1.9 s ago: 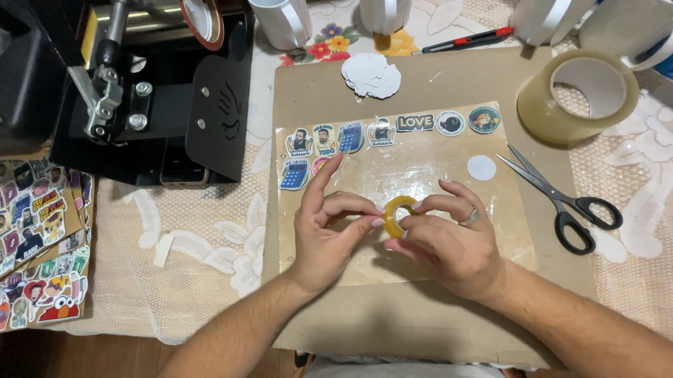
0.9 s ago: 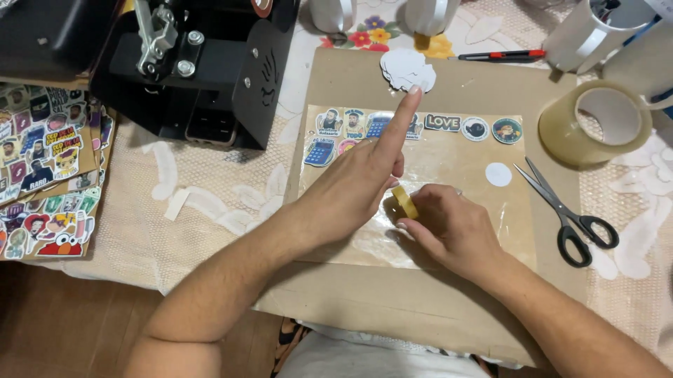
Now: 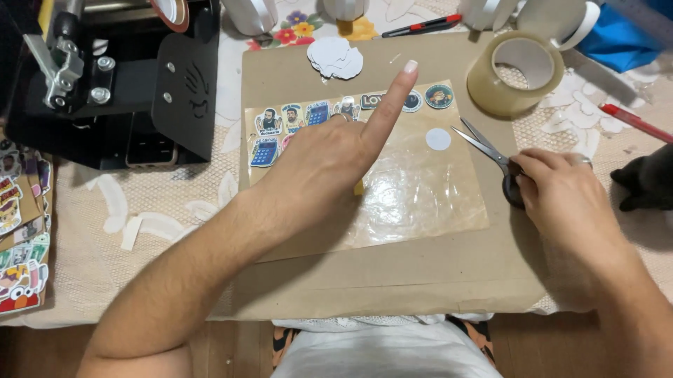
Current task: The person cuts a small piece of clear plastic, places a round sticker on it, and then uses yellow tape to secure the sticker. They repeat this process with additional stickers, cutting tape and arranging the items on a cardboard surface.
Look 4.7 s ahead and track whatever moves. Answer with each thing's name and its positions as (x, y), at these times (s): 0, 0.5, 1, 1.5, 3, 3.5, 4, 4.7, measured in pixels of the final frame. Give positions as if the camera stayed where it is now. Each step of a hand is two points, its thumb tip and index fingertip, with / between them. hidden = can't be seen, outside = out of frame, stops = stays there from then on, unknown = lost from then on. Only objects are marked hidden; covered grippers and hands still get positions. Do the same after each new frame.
small yellow tape roll: (360, 188) (354, 187) (348, 197) (351, 185) (390, 213) (393, 210) (365, 218) (364, 214)
black-handled scissors: (503, 163) (516, 184) (444, 188) (440, 182) (469, 239) (465, 236) (459, 229) (454, 222)
left hand: (320, 161)/(406, 79) (322, 157)/(424, 72) (333, 145)/(431, 74) (328, 144)/(431, 65) (430, 139)/(468, 59) (432, 126)/(445, 48) (377, 206)/(393, 105) (366, 203)/(386, 118)
right hand: (526, 179)/(513, 160) (522, 213)/(513, 174) (450, 214)/(450, 188) (457, 201)/(443, 187) (488, 258)/(476, 242) (486, 255)/(473, 235) (472, 252)/(468, 226) (466, 245)/(467, 220)

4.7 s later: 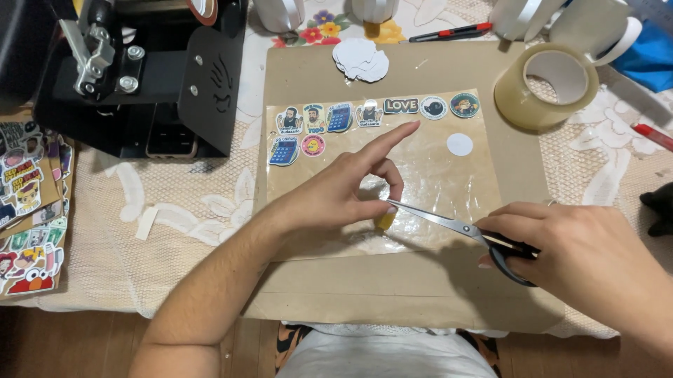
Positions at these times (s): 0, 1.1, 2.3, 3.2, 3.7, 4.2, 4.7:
small yellow tape roll: (386, 219) (391, 194) (383, 190) (384, 183) (388, 178) stops
black-handled scissors: (475, 233) (475, 175) (477, 207) (476, 189) (480, 188) (479, 184) (486, 190)
left hand: (389, 209)/(416, 124) (399, 180)/(401, 84) (392, 167)/(400, 75) (389, 153)/(388, 60) (391, 162)/(402, 71) (394, 157)/(397, 64) (395, 154)/(390, 53)
right hand: (487, 258)/(489, 232) (436, 206)/(465, 200) (482, 253)/(485, 211) (481, 224)/(484, 198) (481, 225)/(486, 192) (479, 221)/(490, 190) (485, 223)/(495, 190)

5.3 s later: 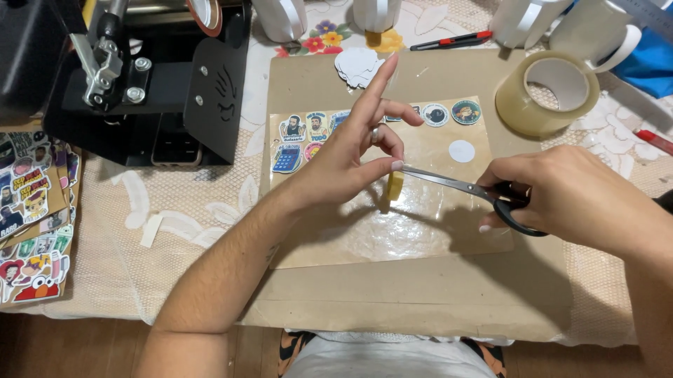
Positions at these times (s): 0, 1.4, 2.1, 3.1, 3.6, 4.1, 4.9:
small yellow tape roll: (394, 186) (440, 30) stops
black-handled scissors: (483, 192) (453, 60) stops
white irregular die-cut sticker: hidden hidden hidden hidden (356, 186) (380, 188) (382, 183)
small clear strip of tape: hidden (289, 78) (206, 78) (253, 99) hidden hidden hidden
left hand: (401, 161)/(392, 60) (312, 190)/(291, 83) (287, 142)/(198, 75) (314, 151)/(251, 99) (363, 198)/(323, 175) (368, 198)/(314, 125) (373, 201)/(330, 135)
right hand: (488, 223)/(493, 197) (388, 149)/(389, 138) (385, 87)/(388, 87) (378, 54)/(394, 21) (410, 230)/(400, 233) (408, 206)/(413, 166) (400, 201)/(413, 156)

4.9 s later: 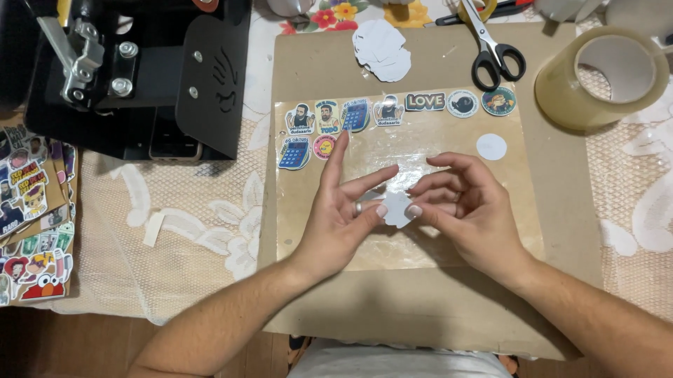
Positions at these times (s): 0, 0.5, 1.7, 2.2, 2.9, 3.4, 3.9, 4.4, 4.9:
white irregular die-cut sticker: (396, 209) (392, 204) (397, 199) (381, 204) stops
left hand: (385, 212)/(337, 136) (379, 210)/(326, 140) (377, 201)/(315, 132) (372, 204)/(357, 135) (378, 237)/(369, 136) (370, 227)/(376, 146) (371, 225)/(380, 144) (368, 223)/(383, 140) (371, 211)/(372, 153)
right hand: (414, 211)/(431, 159) (406, 221)/(405, 218) (407, 199)/(406, 208) (413, 200)/(408, 187) (409, 209)/(410, 184) (405, 224)/(399, 188) (406, 223)/(401, 184) (399, 225)/(410, 181) (395, 223)/(396, 223)

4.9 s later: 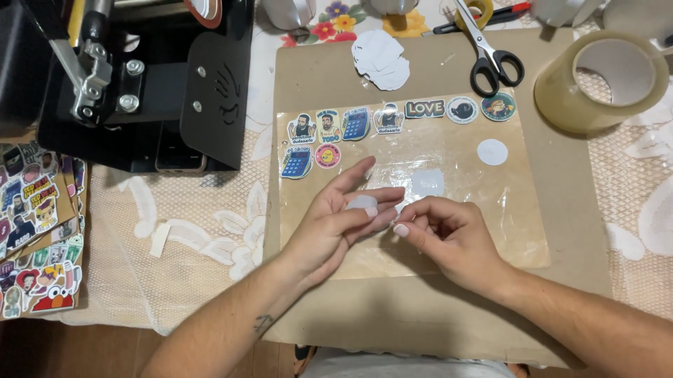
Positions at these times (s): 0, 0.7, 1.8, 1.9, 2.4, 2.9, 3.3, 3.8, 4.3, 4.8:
white round sticker: (363, 205) (392, 216) (394, 236) (393, 236) (395, 235) (394, 226) (398, 219) (399, 247) stops
small clear strip of tape: hidden hidden hidden hidden hidden hidden (370, 200) (395, 214) (394, 210) (380, 191)
left hand: (374, 217)/(374, 160) (389, 227)/(360, 155) (387, 235)/(373, 162) (387, 234)/(372, 163) (390, 233)/(374, 163) (393, 226)/(372, 162) (374, 209)/(359, 149) (384, 218)/(395, 203) (380, 212)/(369, 158) (376, 196)/(378, 190)
right hand: (398, 229)/(399, 229) (406, 213)/(419, 177) (403, 240)/(410, 250) (402, 242)/(413, 252) (399, 237)/(410, 245) (399, 225)/(416, 226) (408, 210)/(416, 229) (409, 212)/(407, 190) (410, 214)/(412, 210) (479, 93)/(494, 32)

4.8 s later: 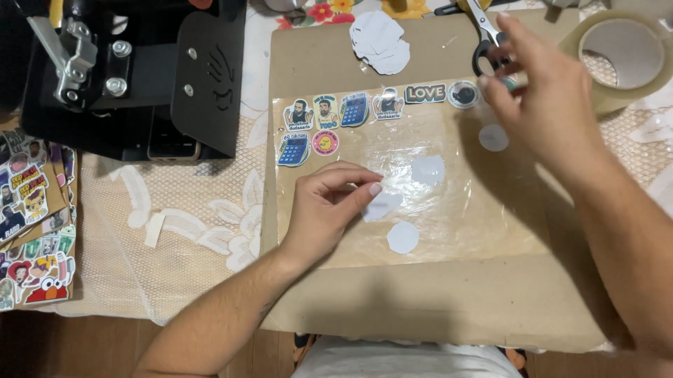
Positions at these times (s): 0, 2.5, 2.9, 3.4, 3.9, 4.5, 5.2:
small yellow tape roll: (474, 4) (470, 30) (440, 97) (427, 182) (404, 192) (377, 145) (334, 69)
black-handled scissors: (487, 35) (538, 26) (544, 117) (538, 214) (577, 181) (512, 131) (463, 207)
small clear strip of tape: (383, 182) (368, 177) (390, 141) (435, 65) hidden hidden (445, 133)
left hand: (379, 187)/(381, 180) (365, 179)/(352, 136) (385, 146)/(346, 68) (425, 180)/(410, 81) (404, 168)/(384, 76) (332, 71)/(366, 4) (427, 142)/(434, 128)
right hand: (485, 79)/(501, 14) (610, 9)/(597, 22) (564, 159)/(552, 99) (546, 233)/(532, 188) (579, 167)/(582, 151) (491, 163)/(508, 119) (418, 236)/(441, 206)

